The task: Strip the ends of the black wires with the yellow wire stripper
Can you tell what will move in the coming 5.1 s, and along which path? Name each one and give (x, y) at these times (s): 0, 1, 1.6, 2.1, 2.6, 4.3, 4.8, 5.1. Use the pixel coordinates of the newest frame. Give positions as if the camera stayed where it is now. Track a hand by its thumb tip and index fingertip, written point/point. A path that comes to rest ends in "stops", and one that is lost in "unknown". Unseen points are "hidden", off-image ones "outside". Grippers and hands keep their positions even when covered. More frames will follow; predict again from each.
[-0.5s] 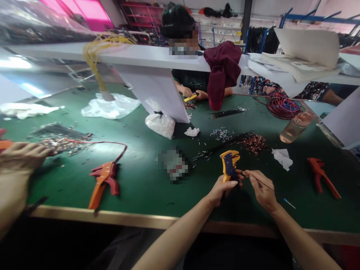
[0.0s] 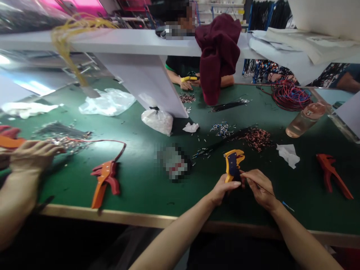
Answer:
yellow and navy wire stripper: (232, 165) (228, 165) (232, 167) (238, 176) (238, 178) (239, 162) (233, 161) (228, 160)
thin black wire: (259, 185) (261, 181) (268, 168) (261, 173) (261, 175) hidden hidden hidden
left hand: (240, 184)/(244, 180) (238, 179)/(233, 183) (237, 190)/(244, 180) (241, 200)/(249, 189) (240, 199)/(246, 194) (242, 183)/(246, 180) unknown
right hand: (249, 179)/(240, 176) (251, 177)/(244, 178) (267, 165)/(260, 166) (261, 167)/(253, 170) (261, 168)/(254, 172) unknown

